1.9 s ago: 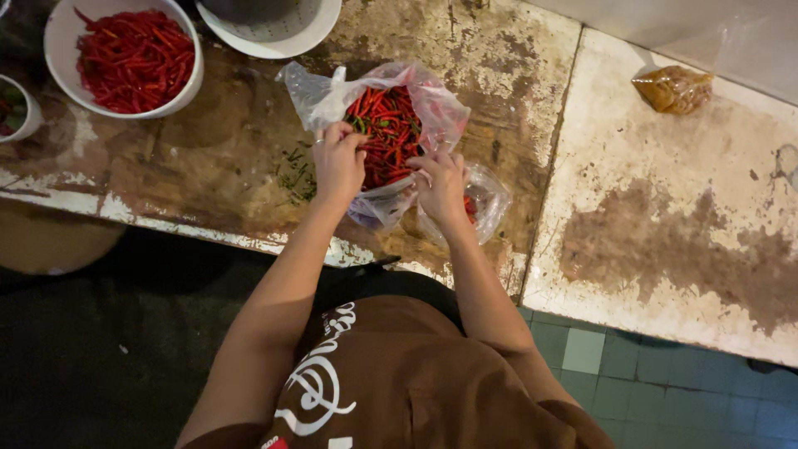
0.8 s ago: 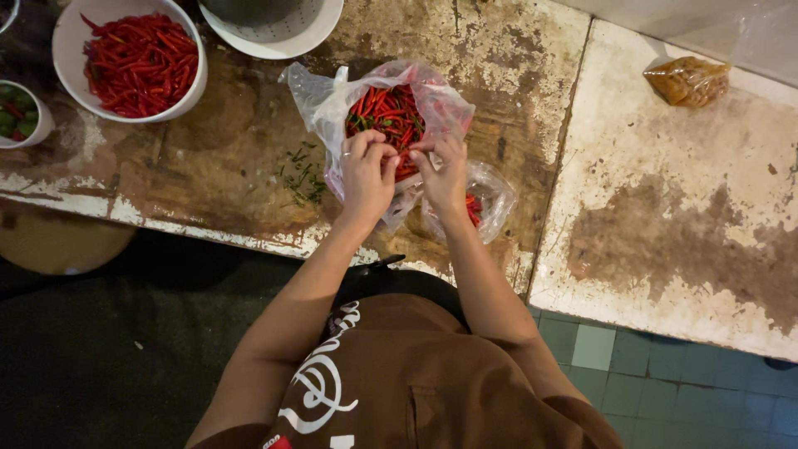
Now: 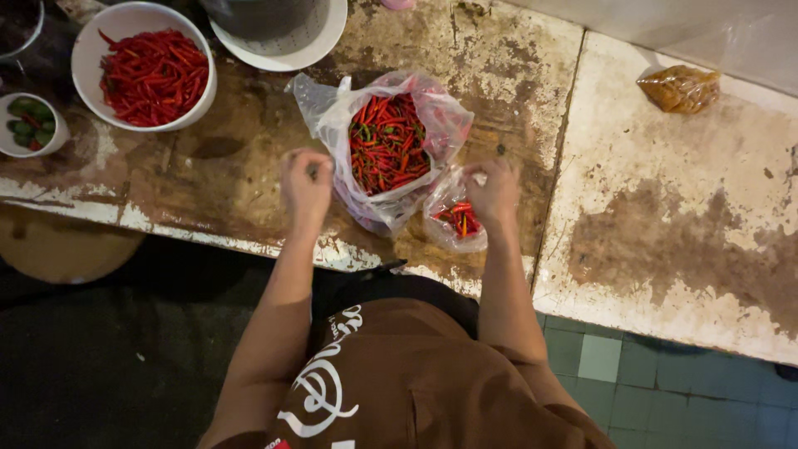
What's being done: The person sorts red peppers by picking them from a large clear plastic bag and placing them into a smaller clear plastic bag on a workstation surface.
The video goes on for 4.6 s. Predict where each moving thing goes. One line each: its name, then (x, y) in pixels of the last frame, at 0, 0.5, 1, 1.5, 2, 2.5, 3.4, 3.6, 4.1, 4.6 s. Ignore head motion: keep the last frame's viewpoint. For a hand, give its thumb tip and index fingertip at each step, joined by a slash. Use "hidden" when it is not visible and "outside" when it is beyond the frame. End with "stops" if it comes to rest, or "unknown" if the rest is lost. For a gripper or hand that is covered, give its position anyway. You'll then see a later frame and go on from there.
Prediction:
left hand: (327, 167)/(324, 165) (370, 161)/(370, 156) (372, 153)/(373, 150) (390, 143)/(389, 143) (384, 141)/(385, 141) (393, 153)/(387, 150) (388, 162)/(383, 159) (391, 166)/(384, 162) (328, 180)/(322, 173) (395, 187)/(396, 176)
right hand: (464, 180)/(467, 174) (432, 174)/(429, 167) (429, 179)/(427, 171) (414, 161)/(413, 153) (403, 149)/(407, 148) (412, 146)/(410, 140) (409, 147)/(399, 151) (410, 151)/(400, 154) (477, 184)/(477, 175) (478, 192)/(502, 159)

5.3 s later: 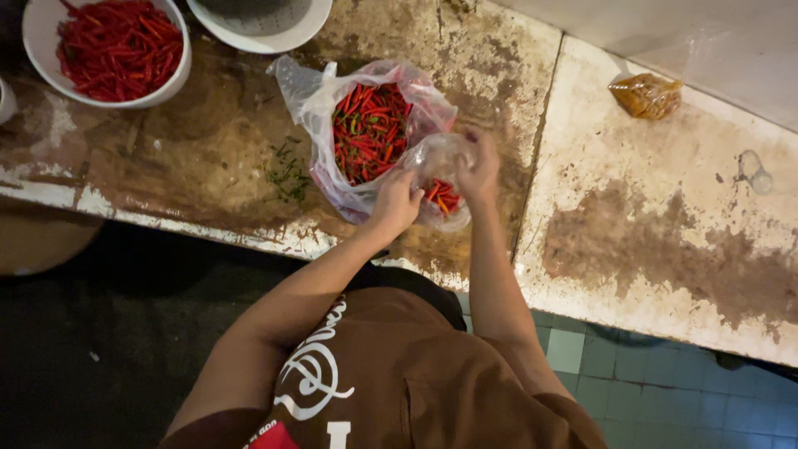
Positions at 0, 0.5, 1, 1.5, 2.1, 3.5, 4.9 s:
left hand: (421, 191)/(414, 172) (413, 200)/(410, 174) (405, 190)/(405, 162) (348, 136)/(353, 123) (367, 102)/(366, 101) (411, 137)/(409, 123) (372, 137)/(368, 139)
right hand: (458, 156)/(463, 133) (446, 158)/(450, 138) (435, 178)/(440, 152) (405, 135)/(404, 116) (398, 170)/(399, 156) (420, 156)/(423, 151) (427, 156)/(428, 148)

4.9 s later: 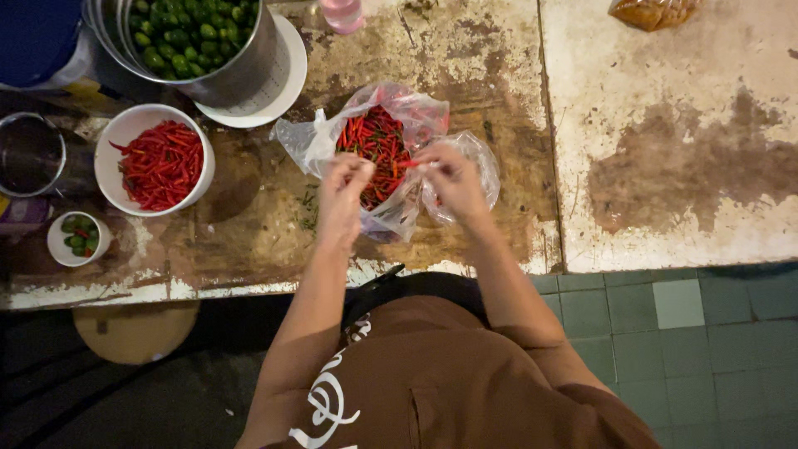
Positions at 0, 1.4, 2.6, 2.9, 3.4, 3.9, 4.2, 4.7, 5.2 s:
red chili pepper: hidden hidden (410, 171) (412, 173) (406, 171) (428, 171) (453, 179) hidden hidden
left hand: (368, 172)/(366, 175) (364, 140)/(354, 132) (407, 182)/(406, 165) (405, 169)/(401, 164) (390, 169)/(387, 164) (343, 155)/(339, 155) (310, 205)/(307, 204) (315, 184)/(305, 182) (387, 150)/(382, 145)
right hand: (424, 169)/(421, 161) (426, 178)/(424, 169) (416, 180)/(423, 172) (413, 185)/(419, 176) (414, 184)/(418, 176) (433, 182)/(435, 175) (461, 181)/(460, 174) (439, 176)/(436, 168) (436, 177)/(434, 168)

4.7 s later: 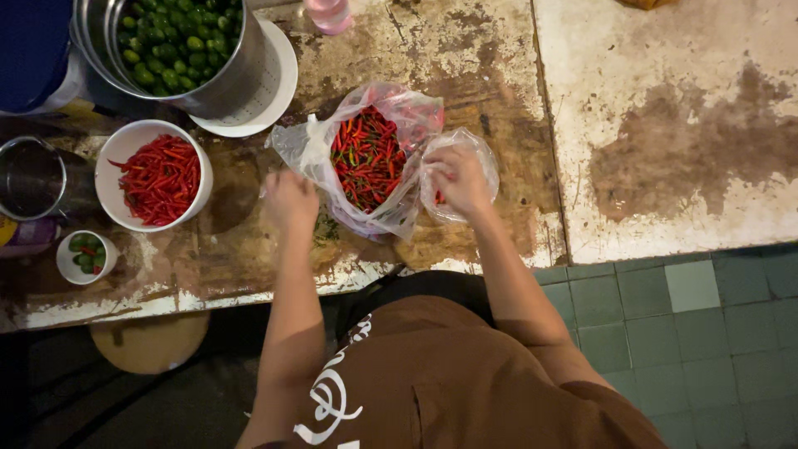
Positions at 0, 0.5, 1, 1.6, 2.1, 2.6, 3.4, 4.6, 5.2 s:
left hand: (308, 184)/(299, 183) (379, 147)/(373, 142) (386, 161)/(381, 160) (401, 176)/(398, 173) (393, 184)/(391, 181) (309, 210)/(304, 209) (354, 139)/(350, 134) (390, 171)/(384, 169) (387, 166)/(384, 168)
right hand: (430, 171)/(427, 163) (427, 172)/(425, 163) (414, 173)/(414, 163) (418, 167)/(414, 163) (419, 168)/(415, 170) (462, 167)/(460, 158) (437, 169)/(432, 159) (403, 177)/(410, 171) (400, 182)/(403, 172)

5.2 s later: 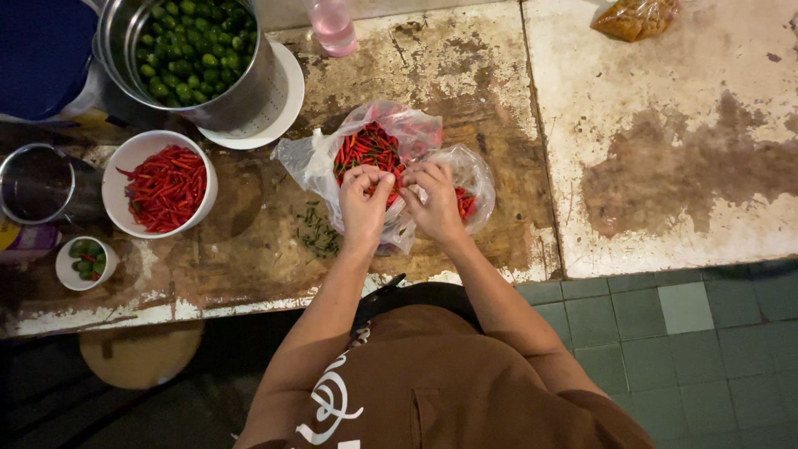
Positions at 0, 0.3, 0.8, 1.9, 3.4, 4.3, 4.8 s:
left hand: (390, 177)/(387, 179) (393, 181)/(389, 181) (381, 176)/(381, 177) (319, 203)/(312, 205) (337, 233)/(329, 232) (330, 236)/(320, 225) (335, 201)/(324, 191)
right hand: (403, 192)/(406, 183) (405, 189)/(408, 180) (402, 195)/(405, 186) (454, 193)/(455, 187) (442, 186)/(440, 176) (436, 188)/(436, 179) (423, 190)/(420, 182)

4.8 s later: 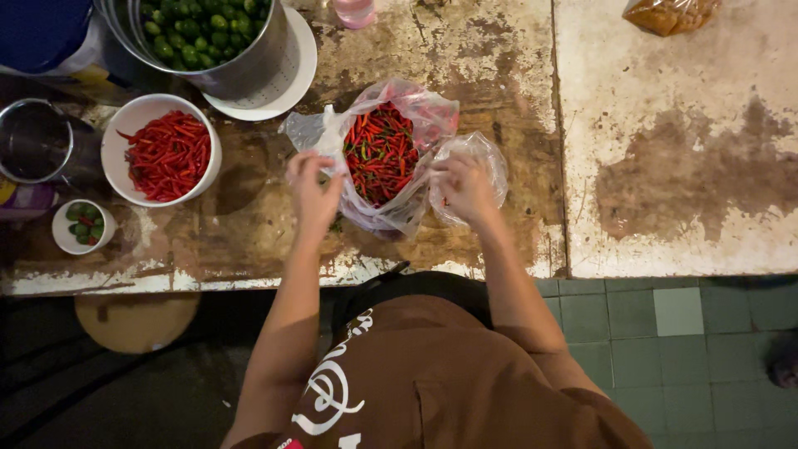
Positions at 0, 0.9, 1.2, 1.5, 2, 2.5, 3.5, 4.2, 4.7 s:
red chili pepper: hidden (398, 159) (406, 171) (407, 173) (406, 177) hidden hidden hidden hidden
left hand: (341, 182)/(331, 171) (389, 165)/(383, 160) (400, 177)/(395, 169) (397, 176)/(391, 173) (390, 178)/(391, 174) (355, 185)/(354, 181) (312, 186)/(324, 190) (348, 156)/(339, 148) (353, 152)/(353, 150)
right hand: (434, 178)/(432, 169) (425, 178)/(421, 163) (415, 177)/(419, 168) (418, 177)/(421, 173) (413, 181)/(417, 181) (466, 180)/(470, 175) (460, 173)/(458, 161) (452, 173)/(450, 161) (422, 178)/(420, 171)

